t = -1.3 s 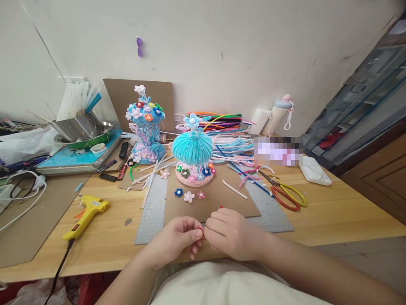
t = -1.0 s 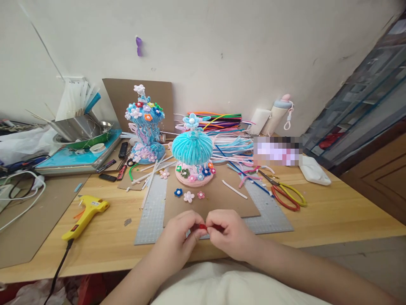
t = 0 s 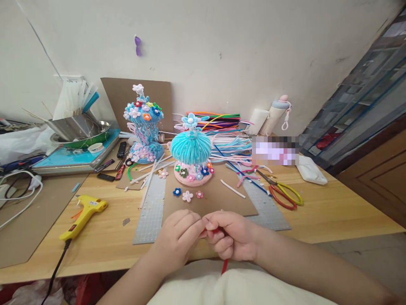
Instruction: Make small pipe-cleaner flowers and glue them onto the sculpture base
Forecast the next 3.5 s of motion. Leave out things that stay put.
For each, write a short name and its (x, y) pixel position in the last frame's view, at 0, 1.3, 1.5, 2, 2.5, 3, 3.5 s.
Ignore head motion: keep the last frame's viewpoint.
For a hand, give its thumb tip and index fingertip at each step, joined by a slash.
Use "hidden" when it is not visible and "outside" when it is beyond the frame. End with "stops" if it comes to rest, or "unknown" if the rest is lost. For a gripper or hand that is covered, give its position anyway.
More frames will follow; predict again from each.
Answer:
red pipe cleaner flower: (208, 227) (202, 228) (203, 228) (202, 222) (200, 226) (201, 212) (214, 204)
red-handled scissors: (278, 191) (278, 191) (278, 191) (278, 191) (278, 191) (286, 189) (292, 187)
left hand: (200, 235)/(209, 234) (202, 221)/(197, 233) (203, 222)/(201, 233) (197, 220)/(201, 222) (204, 224)/(202, 236) (199, 210)/(201, 216) (213, 204)/(216, 207)
right hand: (208, 231)/(213, 231) (208, 231)/(209, 234) (209, 231)/(213, 240) (208, 226)/(213, 235) (210, 229)/(216, 237) (251, 183)/(249, 178) (289, 191)/(289, 189)

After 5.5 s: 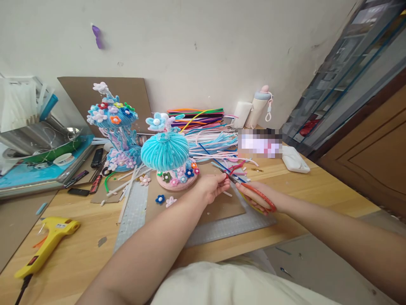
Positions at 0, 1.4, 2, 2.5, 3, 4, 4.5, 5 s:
red pipe cleaner flower: (228, 175) (175, 213) (177, 219) (175, 221) (177, 211) (180, 212) (177, 212) (178, 219)
red-handled scissors: (250, 192) (231, 182) stops
left hand: (228, 175)/(229, 177) (175, 210)/(176, 212) (175, 215)/(177, 221) (177, 210)/(176, 223) (173, 208)/(174, 215) (177, 210)/(178, 213) (177, 207)/(176, 211) (178, 212)/(175, 212)
right hand: (233, 184)/(244, 198) (176, 217)/(176, 209) (179, 222)/(180, 215) (179, 219)/(182, 217) (178, 214)/(176, 215) (184, 212)/(179, 217) (181, 211)/(179, 217) (181, 214)/(178, 223)

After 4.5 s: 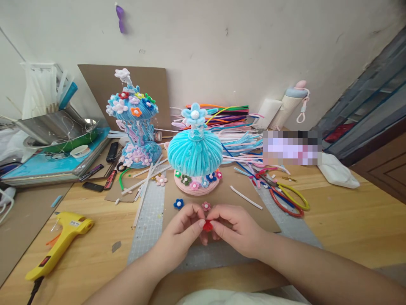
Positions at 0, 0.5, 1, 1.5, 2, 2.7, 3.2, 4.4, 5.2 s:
red pipe cleaner flower: (207, 226) (209, 235) (208, 247) (208, 234) (210, 222) (207, 229) (207, 226) (208, 225) (208, 230)
left hand: (208, 220)/(206, 224) (210, 226)/(204, 225) (211, 238)/(208, 236) (208, 224)/(209, 226) (208, 218)/(208, 219) (206, 221)/(207, 228) (202, 220)/(206, 226) (210, 221)/(205, 223) (209, 221)/(206, 226)
right hand: (211, 224)/(208, 232) (211, 228)/(208, 239) (211, 241)/(211, 250) (213, 232)/(209, 236) (214, 222)/(211, 228) (210, 225)/(210, 228) (208, 221)/(209, 228) (213, 226)/(209, 235) (214, 226)/(211, 235)

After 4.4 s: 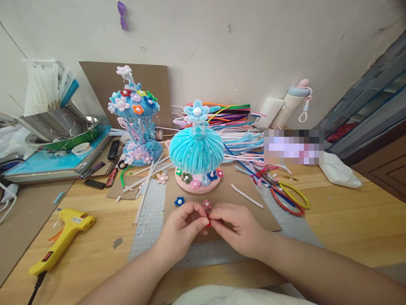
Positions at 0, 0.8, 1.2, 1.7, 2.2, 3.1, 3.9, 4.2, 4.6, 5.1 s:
red pipe cleaner flower: (209, 223) (209, 227) (210, 217) (208, 221) (208, 219) (208, 221) (207, 218) (209, 219) (209, 208) (208, 214)
left hand: (211, 218)/(206, 221) (210, 218)/(207, 223) (211, 217)/(208, 217) (210, 215)/(207, 219) (209, 214)/(205, 218) (209, 214)/(204, 218) (206, 212)/(204, 216) (208, 213)/(205, 217) (209, 210)/(208, 208) (211, 214)/(208, 216)
right hand: (214, 223)/(210, 232) (214, 223)/(212, 232) (214, 219)/(214, 226) (214, 223)/(213, 232) (214, 220)/(209, 221) (211, 219)/(210, 224) (209, 216)/(208, 221) (209, 218)/(212, 223) (214, 214)/(212, 217) (215, 217)/(210, 218)

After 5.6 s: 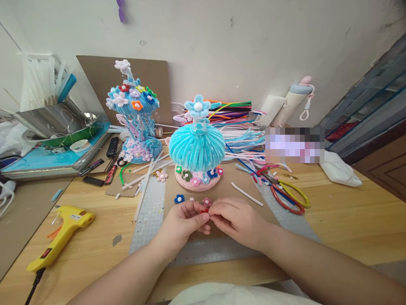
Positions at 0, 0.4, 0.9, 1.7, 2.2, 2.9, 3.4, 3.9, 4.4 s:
left hand: (212, 216)/(209, 215) (213, 215)/(209, 214) (212, 216)/(207, 217) (210, 214)/(210, 217) (210, 212)/(207, 213) (207, 213)/(209, 214) (210, 213)/(205, 207) (210, 212)/(208, 217) (210, 211)/(208, 216)
right hand: (214, 217)/(210, 221) (214, 217)/(212, 220) (214, 217)/(208, 219) (214, 215)/(212, 220) (213, 216)/(209, 219) (207, 211)/(210, 218) (211, 211)/(208, 213) (213, 215)/(208, 218) (211, 214)/(209, 218)

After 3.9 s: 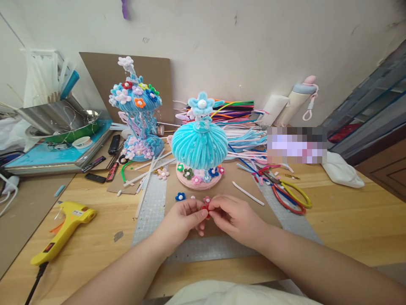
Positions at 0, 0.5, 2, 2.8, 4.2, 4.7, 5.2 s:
left hand: (211, 210)/(210, 214) (212, 208)/(209, 214) (211, 213)/(206, 213) (214, 209)/(208, 208) (206, 209)/(207, 203) (206, 208)/(202, 203) (207, 209)/(205, 208)
right hand: (214, 213)/(209, 216) (213, 212)/(210, 216) (212, 213)/(208, 214) (208, 209)/(209, 213) (209, 206)/(212, 210) (212, 207)/(212, 211) (212, 213)/(206, 216)

